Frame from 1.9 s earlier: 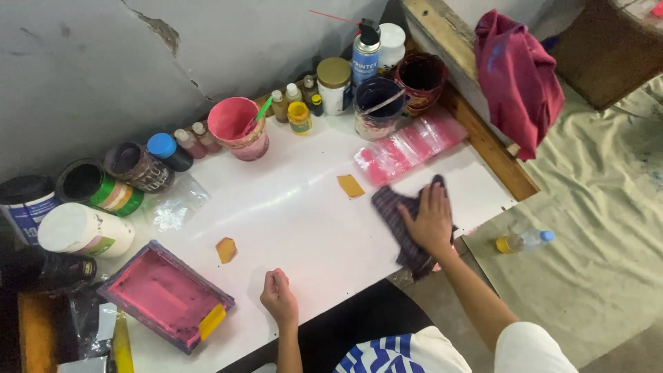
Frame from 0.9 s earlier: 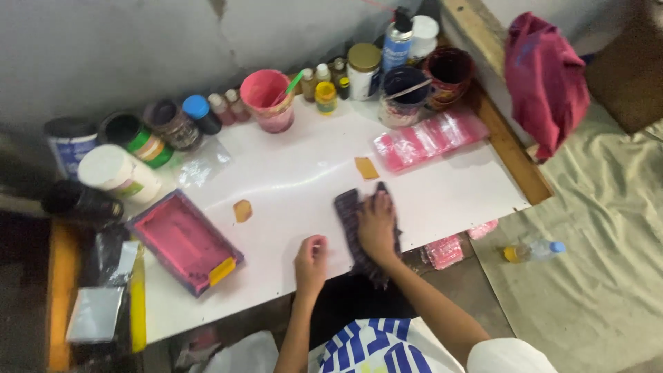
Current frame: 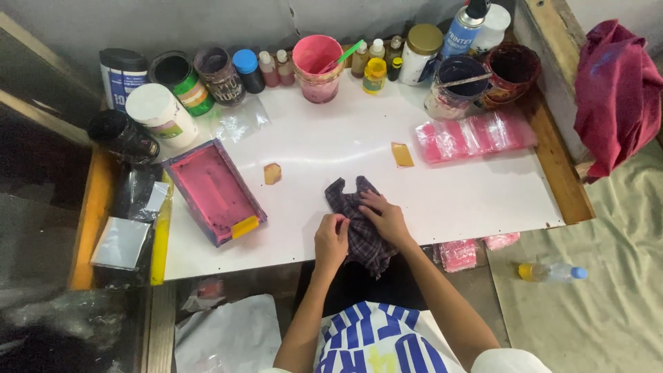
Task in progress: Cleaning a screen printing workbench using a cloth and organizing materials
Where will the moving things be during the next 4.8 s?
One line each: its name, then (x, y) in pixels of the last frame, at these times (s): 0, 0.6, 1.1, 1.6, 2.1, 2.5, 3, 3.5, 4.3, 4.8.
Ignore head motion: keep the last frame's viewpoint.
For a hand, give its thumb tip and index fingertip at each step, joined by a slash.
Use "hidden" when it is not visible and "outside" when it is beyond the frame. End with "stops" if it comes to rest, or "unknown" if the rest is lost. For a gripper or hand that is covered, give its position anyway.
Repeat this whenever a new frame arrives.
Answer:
dark plaid cloth: (360, 226) (364, 228) (349, 196) (343, 176) (350, 198) (365, 208) (355, 175) (368, 151) (375, 151) (370, 206)
left hand: (348, 218)/(344, 222) (345, 207)/(347, 218) (323, 188)/(312, 184) (339, 171)/(327, 155) (348, 203)/(333, 184) (323, 210)/(319, 196) (316, 211)/(310, 197) stops
right hand: (358, 206)/(359, 198) (366, 201)/(366, 196) (377, 173)/(385, 156) (342, 166)/(345, 150) (351, 192)/(353, 172) (336, 204)/(332, 185) (332, 151)/(349, 133) (350, 121)/(372, 105) (374, 120)/(385, 107) (355, 181)/(375, 159)

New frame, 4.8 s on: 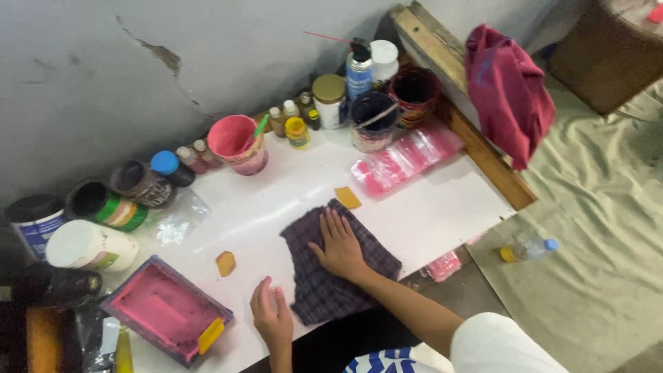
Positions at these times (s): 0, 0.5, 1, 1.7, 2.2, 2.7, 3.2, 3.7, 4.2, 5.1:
dark plaid cloth: (334, 263) (450, 218) (454, 219) (341, 277) (324, 283) (322, 287) (325, 289) stops
left hand: (278, 290)/(269, 280) (279, 292)/(272, 282) (281, 292)/(282, 287) (291, 261)/(285, 260) (287, 249)/(273, 243) (296, 251)/(279, 243) (299, 250)/(289, 249) (274, 262)/(283, 256) (283, 255)/(289, 259) (284, 256)/(289, 260)
right hand: (310, 244)/(323, 214) (439, 194)/(452, 177) (437, 194)/(456, 176) (315, 242)/(313, 229) (296, 252)/(294, 248) (298, 244)/(297, 248) (301, 238)/(300, 240) (289, 246)/(297, 250) (285, 253)/(292, 261) (295, 262)/(304, 264)

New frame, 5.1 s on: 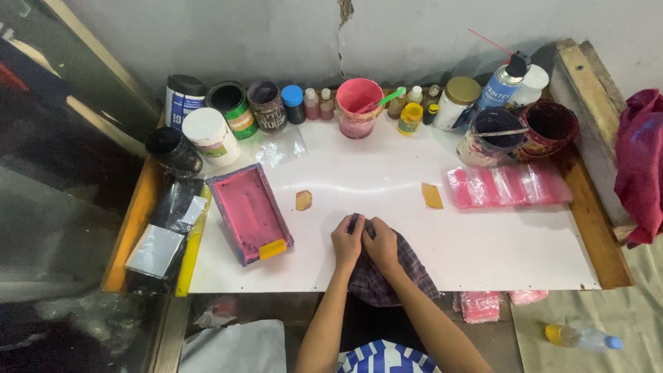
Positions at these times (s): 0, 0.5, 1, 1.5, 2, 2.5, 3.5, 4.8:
dark plaid cloth: (380, 265) (381, 265) (381, 263) (382, 264) (382, 264) (383, 264) (337, 216) (389, 197)
left hand: (363, 215)/(363, 221) (366, 218)/(365, 221) (375, 223)/(372, 222) (364, 219)/(367, 225) (365, 222)/(367, 228) (342, 212)/(348, 203) (322, 226)/(337, 224) (332, 223)/(345, 230)
right hand: (364, 228)/(370, 233) (366, 229)/(372, 234) (370, 225)/(379, 226) (369, 231)/(378, 225) (364, 228)/(376, 223) (371, 226)/(379, 220) (314, 191)/(314, 168) (393, 161)/(412, 157)

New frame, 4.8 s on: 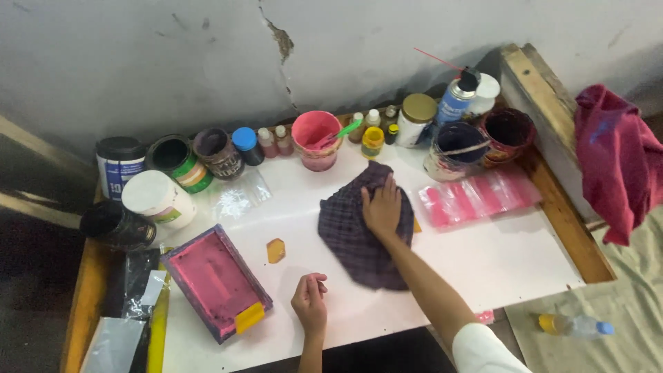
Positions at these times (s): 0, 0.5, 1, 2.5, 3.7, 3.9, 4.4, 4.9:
dark plaid cloth: (366, 228) (350, 249) (363, 240) (473, 273) (337, 268) (354, 280) (316, 230) (351, 254)
left hand: (310, 277)/(325, 280) (314, 276)/(328, 279) (314, 276)/(327, 278) (315, 280)/(324, 299) (307, 280)/(318, 297) (313, 280)/(323, 299) (313, 281)/(322, 297) (317, 271)/(321, 272)
right hand: (363, 190)/(382, 182) (347, 221)/(352, 200) (358, 218)/(376, 193) (450, 248)/(469, 228) (308, 269)/(301, 256) (330, 283)/(317, 274) (288, 228)/(281, 208) (324, 243)/(331, 215)

